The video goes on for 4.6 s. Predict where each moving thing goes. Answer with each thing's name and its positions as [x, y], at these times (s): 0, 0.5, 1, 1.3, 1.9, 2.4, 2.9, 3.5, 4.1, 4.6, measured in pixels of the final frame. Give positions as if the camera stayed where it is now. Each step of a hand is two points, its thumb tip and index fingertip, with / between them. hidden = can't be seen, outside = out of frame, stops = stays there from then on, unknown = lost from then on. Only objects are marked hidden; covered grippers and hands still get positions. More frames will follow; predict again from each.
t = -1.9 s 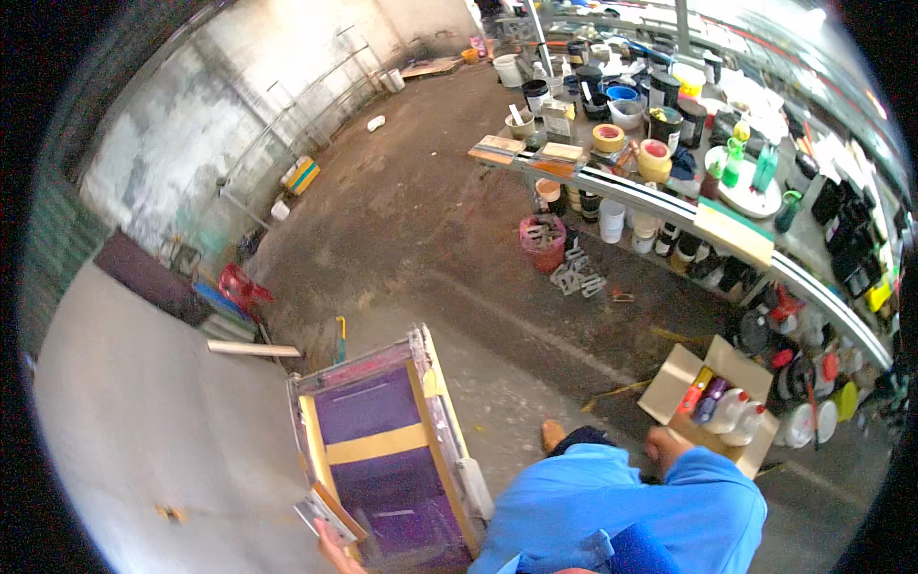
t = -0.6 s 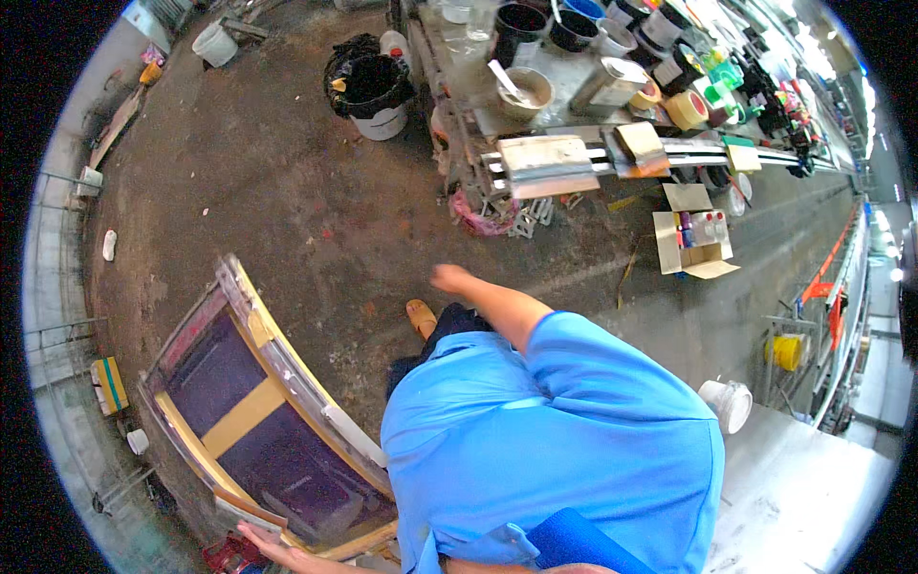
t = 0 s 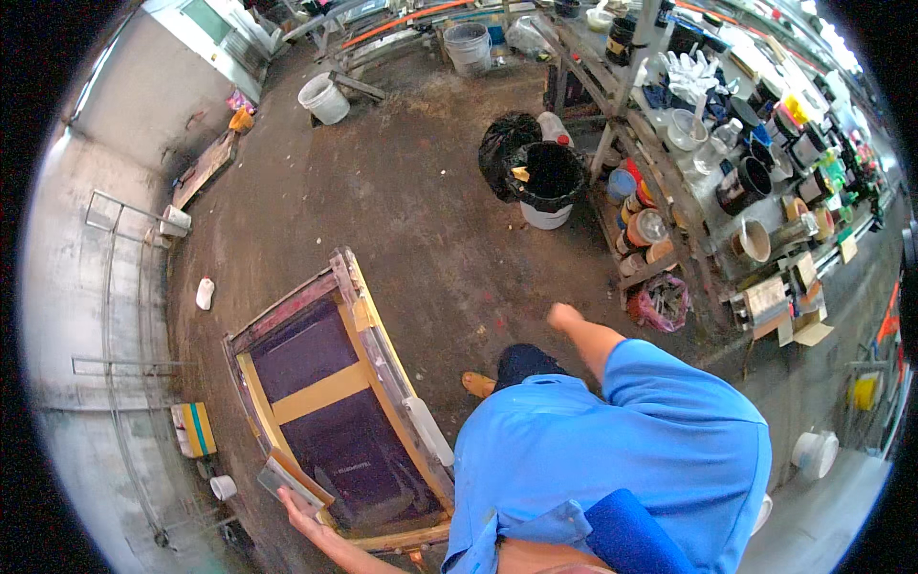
purple screen-printing frame with yellow tape: [333, 406] [300, 259] [321, 151] [341, 103] [456, 21] [544, 12] [611, 29] [652, 26] [684, 23] [696, 23]
metal-handled squeegee: [294, 485] [238, 301] [264, 166] [287, 106] [415, 12] outside [615, 16] [634, 7] [673, 7] [680, 1]
left hand: [277, 488]/[282, 483] [224, 293]/[228, 300] [256, 154]/[256, 167] [281, 99]/[282, 107] [413, 6]/[416, 12] outside [619, 10]/[617, 15] [635, 1]/[635, 6] [672, 3]/[670, 5] outside/[679, 1]
right hand: [547, 316]/[552, 314] [536, 338]/[541, 342] [386, 146]/[383, 144] [369, 102]/[365, 112] [439, 43]/[437, 51] [504, 18]/[508, 24] [560, 16]/[570, 23] [623, 18]/[626, 24] [665, 15]/[665, 21] [701, 32]/[700, 35]

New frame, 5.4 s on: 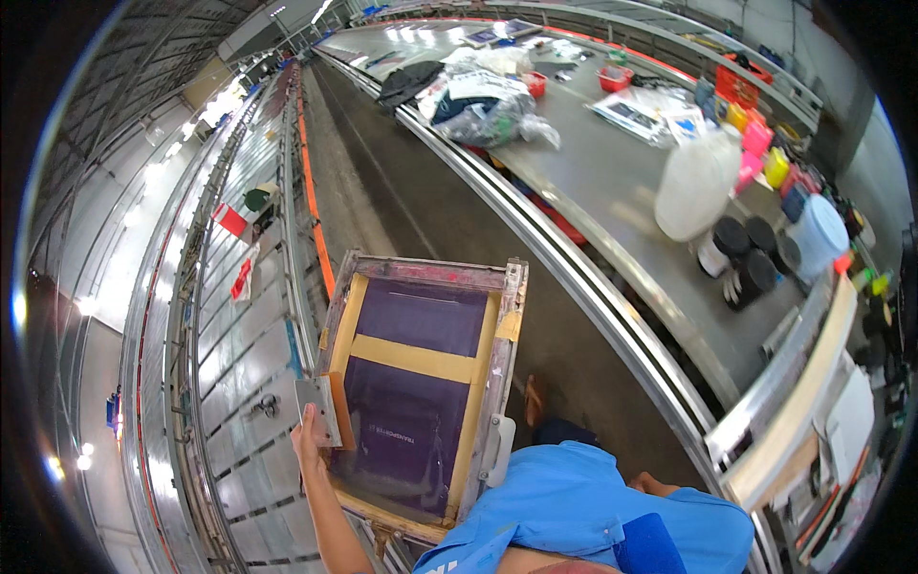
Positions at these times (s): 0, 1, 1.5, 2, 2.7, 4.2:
purple screen-printing frame with yellow tape: [409, 377] [324, 208] [320, 160] [293, 156] [306, 113] [317, 78]
metal-handled squeegee: [324, 410] [271, 231] [276, 175] [262, 170] [278, 117] [300, 77]
left hand: [308, 407]/[317, 411] [263, 224]/[268, 235] [269, 170]/[271, 178] [256, 164]/[255, 175] [275, 111]/[274, 119] [297, 75]/[296, 77]
right hand: [619, 488]/[619, 492] [505, 287]/[505, 293] [384, 148]/[386, 155] [370, 130]/[371, 135] [380, 75]/[380, 76] [394, 70]/[394, 72]

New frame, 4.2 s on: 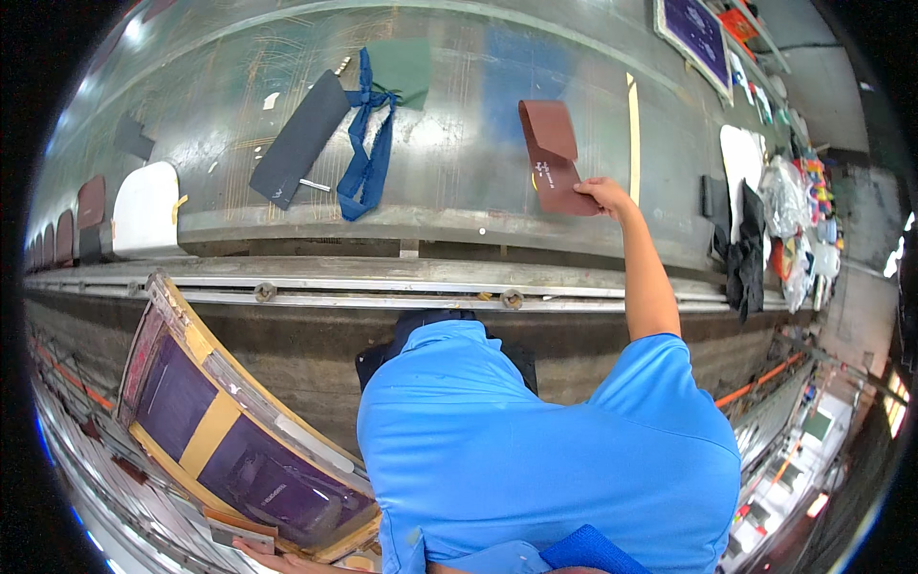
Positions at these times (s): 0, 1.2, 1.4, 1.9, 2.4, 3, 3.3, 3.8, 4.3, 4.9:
purple screen-printing frame with yellow tape: [225, 445] [121, 416] [114, 401] [83, 271] [165, 162] [164, 175] [169, 176] [173, 175] [172, 175] [171, 184]
metal-handled squeegee: [241, 531] [117, 493] [110, 480] [51, 345] [127, 206] [117, 225] [141, 247] [164, 261] [148, 232] [166, 230]
long maroon fabric strip: [552, 155] [331, 263] [331, 263] [331, 263] [331, 263] [331, 263] [331, 263] [331, 263] hidden hidden
left hand: [256, 555]/[232, 541] [106, 501]/[114, 498] [100, 489]/[108, 487] unknown
right hand: [574, 185]/[576, 191] [115, 400]/[102, 375] [120, 403]/[105, 375] [104, 316]/[104, 277] [215, 148]/[222, 141] [207, 171]/[213, 165] [211, 170]/[218, 163] [213, 171]/[219, 166] [215, 170]/[220, 166] [199, 175]/[210, 160]

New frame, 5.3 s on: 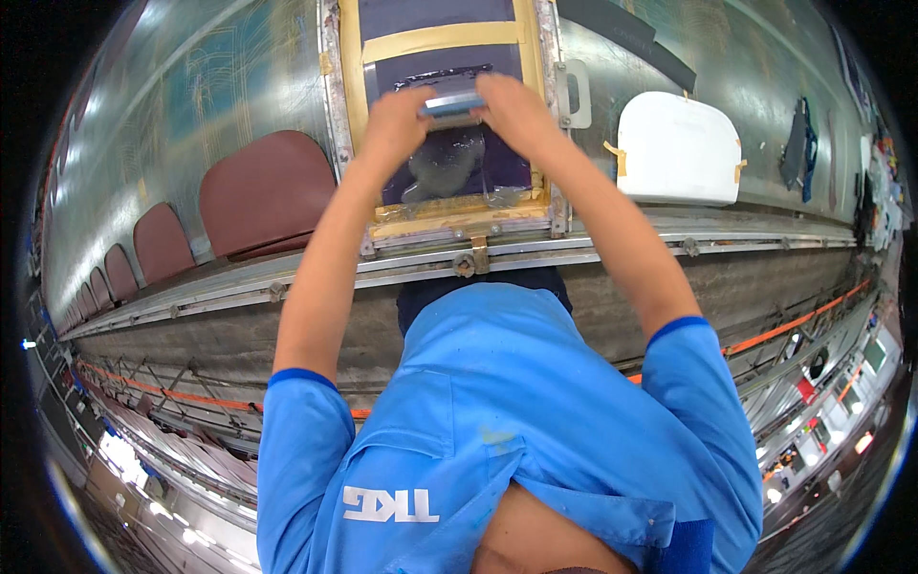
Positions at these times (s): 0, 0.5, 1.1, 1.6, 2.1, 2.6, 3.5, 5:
purple screen-printing frame with yellow tape: [442, 72] [442, 72] [442, 72] [442, 73] [372, 82] [272, 116] [269, 124] [269, 124]
metal-handled squeegee: [452, 105] [452, 107] [467, 146] [465, 165] [406, 192] [300, 218] [271, 128] [292, 195]
left hand: [429, 117]/[431, 93] [428, 118]/[434, 98] [438, 148]/[448, 134] [440, 182]/[453, 158] [389, 218]/[396, 188] [284, 247]/[285, 219] [261, 147]/[266, 129] [277, 201]/[280, 188]
right hand: [472, 110]/[484, 95] [474, 111]/[486, 96] [485, 141]/[493, 124] [563, 58]/[567, 47] [520, 31]/[519, 27] [371, 79]/[373, 74] [277, 134]/[283, 105] [306, 194]/[306, 178]

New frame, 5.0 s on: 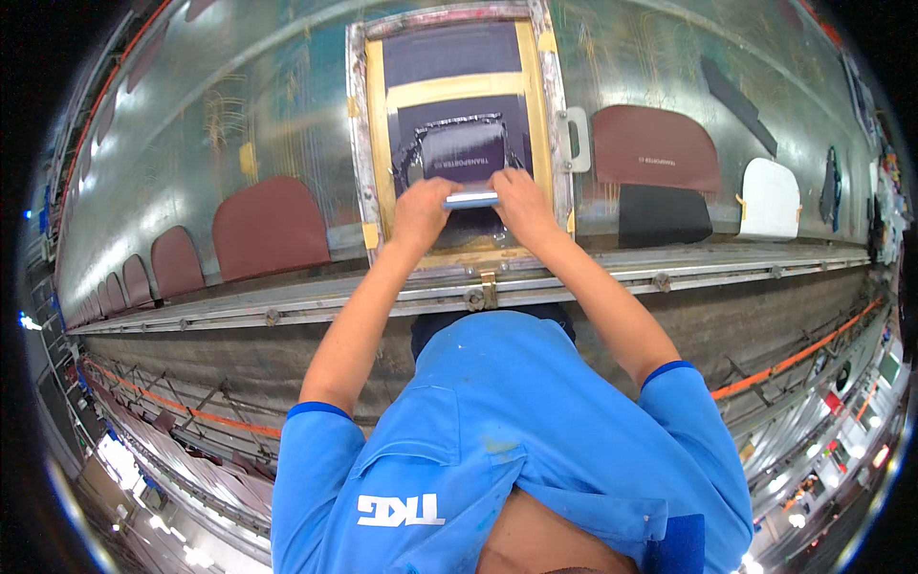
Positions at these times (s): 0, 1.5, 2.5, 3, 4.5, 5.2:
purple screen-printing frame with yellow tape: [459, 119] [268, 169] [267, 168] [267, 168] [177, 211] [176, 216]
metal-handled squeegee: [470, 199] [282, 270] [274, 180] [272, 193] [199, 268] [191, 251]
left hand: [446, 203]/[457, 189] [271, 289]/[273, 267] [264, 192]/[266, 179] [261, 205]/[263, 190] [197, 288]/[192, 271] [185, 261]/[183, 248]
right hand: [489, 201]/[495, 185] [349, 136]/[359, 133] [287, 184]/[291, 171] [287, 193]/[287, 182] [222, 178]/[230, 173] [202, 197]/[208, 179]

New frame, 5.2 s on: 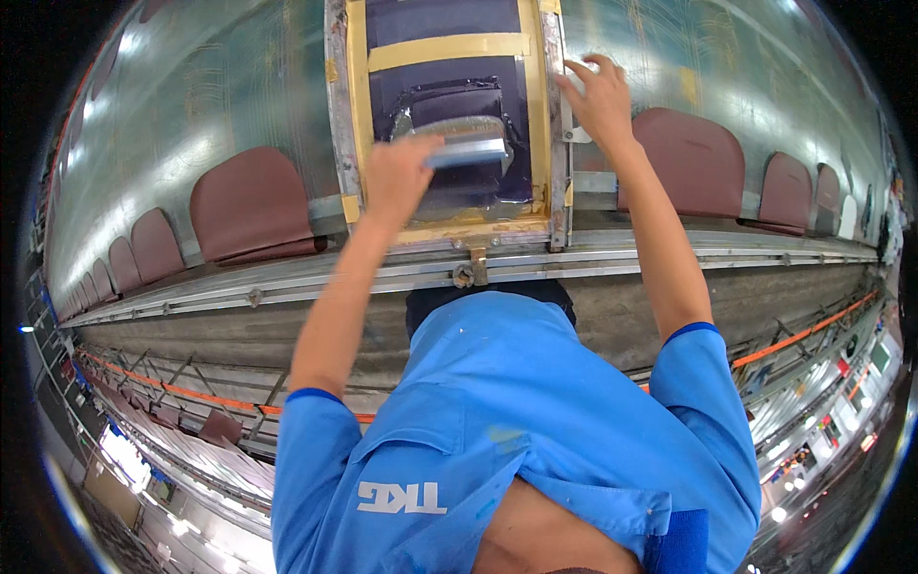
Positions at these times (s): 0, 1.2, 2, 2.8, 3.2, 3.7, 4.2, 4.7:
purple screen-printing frame with yellow tape: [449, 83] [449, 83] [448, 81] [278, 116] [265, 129] [258, 147] stops
metal-handled squeegee: [463, 151] [453, 118] [466, 162] [309, 210] [286, 232] [267, 160] [266, 162] [264, 178]
left hand: [428, 166]/[442, 143] [431, 129]/[430, 112] [433, 180]/[443, 158] [289, 231]/[294, 205] [274, 258]/[270, 232] [247, 179]/[249, 158] [251, 177]/[251, 160] [249, 182]/[248, 167]
right hand: [556, 77]/[569, 58] [480, 123]/[497, 111] [571, 75]/[584, 64] [395, 72]/[401, 67] [364, 85]/[370, 80] [261, 136]/[270, 109] [281, 160]/[289, 140] [281, 177]/[287, 162]

